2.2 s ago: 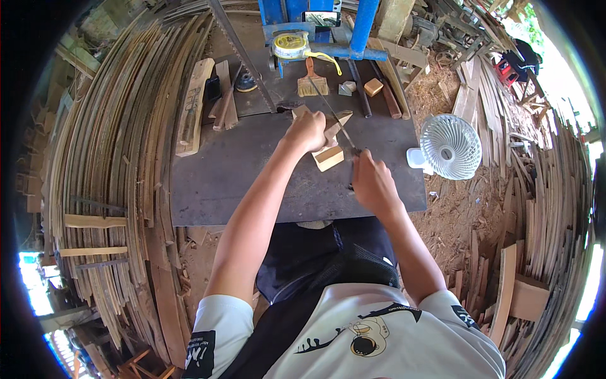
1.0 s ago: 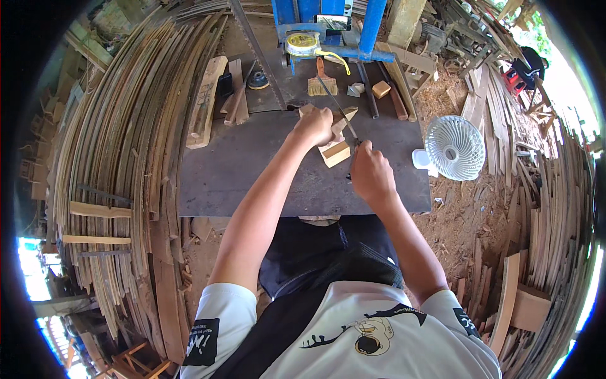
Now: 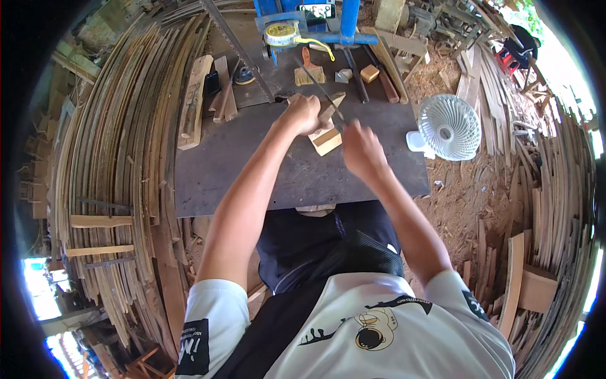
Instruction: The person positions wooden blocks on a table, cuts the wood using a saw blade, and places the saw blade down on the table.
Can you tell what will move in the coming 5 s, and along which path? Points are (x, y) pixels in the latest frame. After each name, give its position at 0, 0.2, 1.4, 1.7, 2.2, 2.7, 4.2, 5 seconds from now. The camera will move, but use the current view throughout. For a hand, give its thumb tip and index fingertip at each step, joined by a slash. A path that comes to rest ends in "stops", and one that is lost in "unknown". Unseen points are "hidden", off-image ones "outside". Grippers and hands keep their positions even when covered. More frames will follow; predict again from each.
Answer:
saw blade with wrapped handle: (336, 110) (339, 128) (339, 131) (338, 119) (336, 138) (337, 114) stops
left hand: (327, 127)/(310, 111) (320, 128)/(303, 113) (322, 128)/(304, 109) (322, 128)/(308, 109) (319, 130)/(302, 113) (331, 133)/(320, 121) (330, 121)/(317, 106) (326, 117)/(319, 107)
right hand: (352, 137)/(355, 137) (353, 157)/(355, 155) (344, 151)/(350, 149) (345, 142)/(349, 139) (344, 153)/(348, 150) (347, 137)/(349, 133) (355, 148)/(359, 144) (351, 143)/(354, 139)

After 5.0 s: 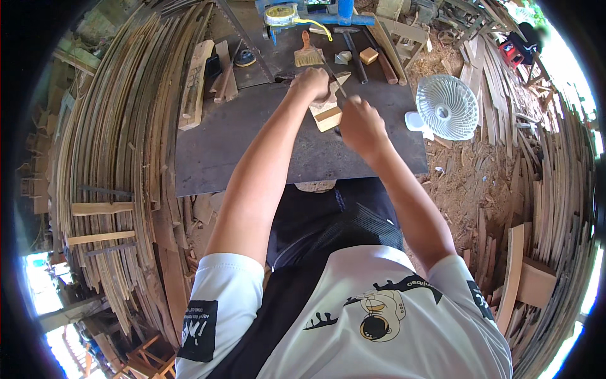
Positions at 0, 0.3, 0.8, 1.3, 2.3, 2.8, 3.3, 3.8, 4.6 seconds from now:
saw blade with wrapped handle: (341, 91) (326, 91) (337, 87) (340, 100) (335, 102) (335, 102) (334, 107) (333, 111) (342, 102)
left hand: (326, 96)/(319, 87) (319, 92)/(316, 83) (321, 93)/(317, 87) (324, 101)/(314, 89) (317, 101)/(310, 87) (321, 104)/(315, 90) (321, 104)/(314, 88) (311, 100)/(304, 91) (321, 95)/(316, 84)
right hand: (350, 119)/(354, 116) (335, 106)/(340, 102) (340, 108)/(343, 101) (348, 125)/(351, 122) (338, 127)/(344, 123) (334, 124)/(344, 124) unknown

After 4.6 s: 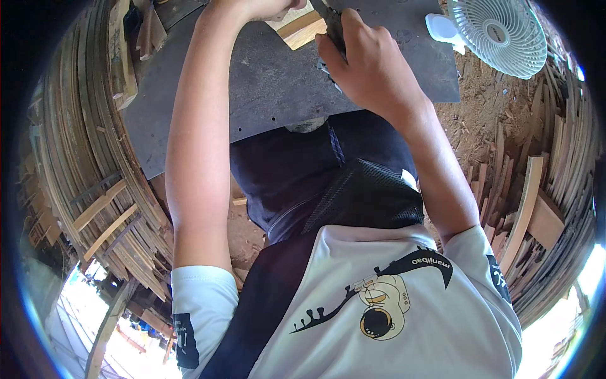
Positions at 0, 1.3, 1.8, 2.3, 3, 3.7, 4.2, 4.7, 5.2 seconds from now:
left hand: (289, 2)/outside (292, 22)/(278, 5) (296, 19)/(282, 3) (296, 19)/(280, 1) (295, 18)/(282, 2) (300, 16)/(283, 1) (294, 18)/outside (298, 17)/(281, 2) (295, 16)/outside
right hand: (322, 38)/(347, 37) (323, 51)/(342, 48) (325, 50)/(344, 47) (325, 49)/(342, 47) (327, 44)/(340, 42) (335, 42)/(346, 43) (342, 54)/(355, 50) (340, 50)/(348, 41) (337, 40)/(344, 30)

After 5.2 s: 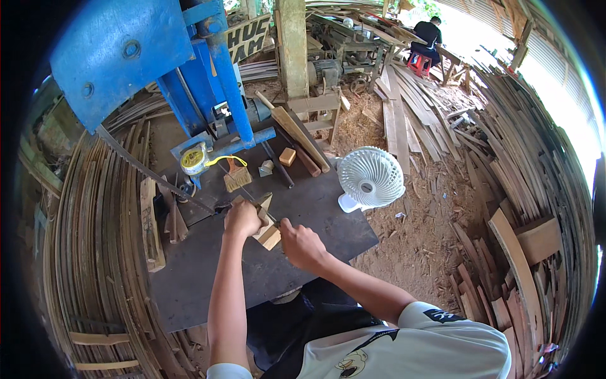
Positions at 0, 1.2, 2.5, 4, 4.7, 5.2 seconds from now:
saw blade with wrapped handle: (271, 217) (278, 223) (281, 217) (225, 271) (185, 289) (182, 289)
left hand: (261, 225)/(249, 212) (264, 222)/(253, 215) (264, 212)/(253, 207) (225, 270)/(232, 266) (183, 287)/(193, 293) (180, 292)/(191, 299)
right hand: (287, 237)/(289, 229) (297, 246)/(297, 236) (302, 232)/(313, 235) (264, 278)/(267, 291) (237, 294)/(238, 290) (226, 273)/(228, 273)

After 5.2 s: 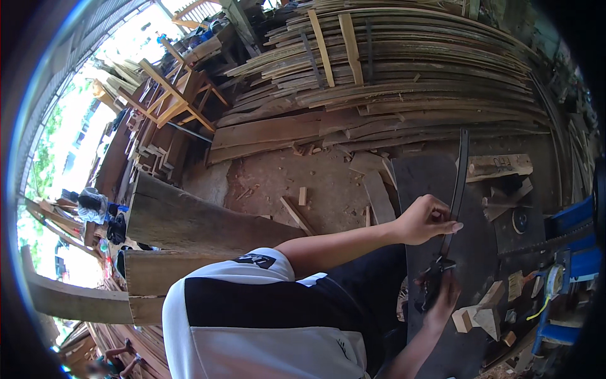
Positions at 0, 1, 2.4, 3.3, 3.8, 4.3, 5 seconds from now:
saw blade with wrapped handle: (454, 218) (469, 246) (471, 273) (464, 262) (465, 271) (478, 302) (487, 312)
left hand: (460, 228)/(446, 233) (468, 258)/(459, 264) (471, 286)/(452, 287) (465, 266)/(457, 264) (468, 276)/(458, 272) (475, 312)/(468, 304) (476, 328)/(471, 317)
right hand: (454, 274)/(450, 271) (443, 288)/(429, 280) (449, 306)/(428, 301) (444, 307)/(435, 318) (441, 319)/(439, 318) (433, 328)/(427, 317) (442, 329)/(432, 335)

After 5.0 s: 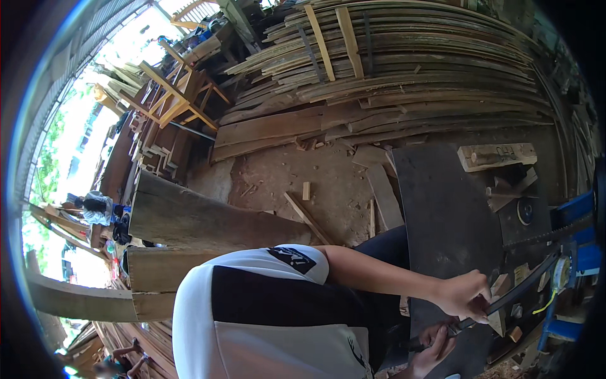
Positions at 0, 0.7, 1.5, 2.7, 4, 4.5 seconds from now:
saw blade with wrapped handle: (492, 307) (492, 336) (445, 322) (445, 331) stops
black smartphone: (511, 173) (511, 173) (511, 173) (511, 173) (503, 169) (419, 256)
left hand: (481, 323)/(476, 312) (471, 317)/(474, 309) (384, 273)/(400, 252) (372, 278)/(393, 280) (491, 163)/(486, 155) (416, 239)/(417, 248)
right hand: (447, 324)/(436, 330) (459, 347)/(449, 345) (419, 357)/(430, 355) (386, 344)/(400, 346) unknown

